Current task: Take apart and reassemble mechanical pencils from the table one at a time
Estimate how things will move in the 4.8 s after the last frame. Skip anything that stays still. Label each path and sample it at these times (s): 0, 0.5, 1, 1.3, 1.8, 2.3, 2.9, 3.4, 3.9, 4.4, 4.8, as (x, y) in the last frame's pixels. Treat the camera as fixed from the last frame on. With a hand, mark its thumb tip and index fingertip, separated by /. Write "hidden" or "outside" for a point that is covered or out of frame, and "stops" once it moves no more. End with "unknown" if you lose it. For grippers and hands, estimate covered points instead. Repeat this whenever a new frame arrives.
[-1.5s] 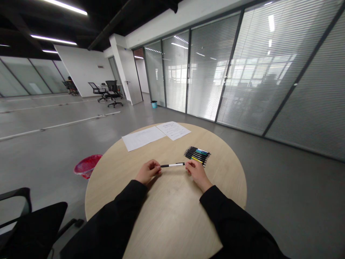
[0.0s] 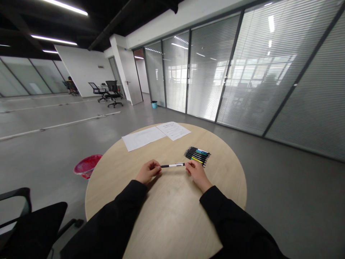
left hand: (162, 168)/(159, 168) (162, 168)/(159, 168) (162, 167)/(159, 168) (162, 167)/(159, 168) (162, 168)/(159, 168) (162, 167)/(159, 168) (164, 169)/(162, 168) (164, 170)/(163, 172) (164, 170)/(162, 175) stops

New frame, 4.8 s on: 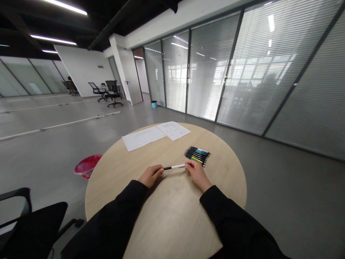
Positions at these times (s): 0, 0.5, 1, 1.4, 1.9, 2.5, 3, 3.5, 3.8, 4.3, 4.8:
left hand: (164, 169)/(160, 176) (164, 169)/(159, 176) (164, 169)/(158, 176) (164, 167)/(158, 176) (163, 164)/(157, 176) (162, 166)/(160, 168) (162, 165)/(159, 171) (161, 164)/(157, 174) (162, 165)/(160, 168) (162, 164)/(159, 173) (163, 166)/(160, 169)

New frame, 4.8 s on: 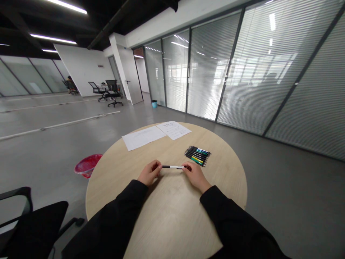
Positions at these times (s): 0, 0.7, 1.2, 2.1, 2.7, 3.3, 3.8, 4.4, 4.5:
left hand: (163, 166)/(160, 169) (163, 164)/(159, 173) (162, 164)/(156, 175) (162, 165)/(160, 171) (162, 164)/(159, 172) (161, 163)/(157, 174) (162, 166)/(161, 168) stops

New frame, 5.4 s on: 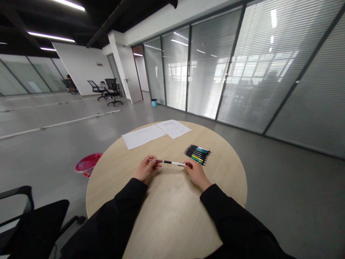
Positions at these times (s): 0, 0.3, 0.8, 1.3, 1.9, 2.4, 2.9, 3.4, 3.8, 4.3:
small pencil tip cone: (155, 160) (155, 160) (155, 159) (154, 160) hidden hidden hidden (161, 169) stops
left hand: (158, 159)/(156, 160) (157, 158)/(155, 160) (154, 158)/(152, 159) (154, 159)/(152, 160) (161, 166)/(161, 167) (162, 170)/(163, 168) (160, 165)/(161, 158) (161, 164)/(161, 159) (161, 164)/(164, 159) (157, 161)/(158, 162)

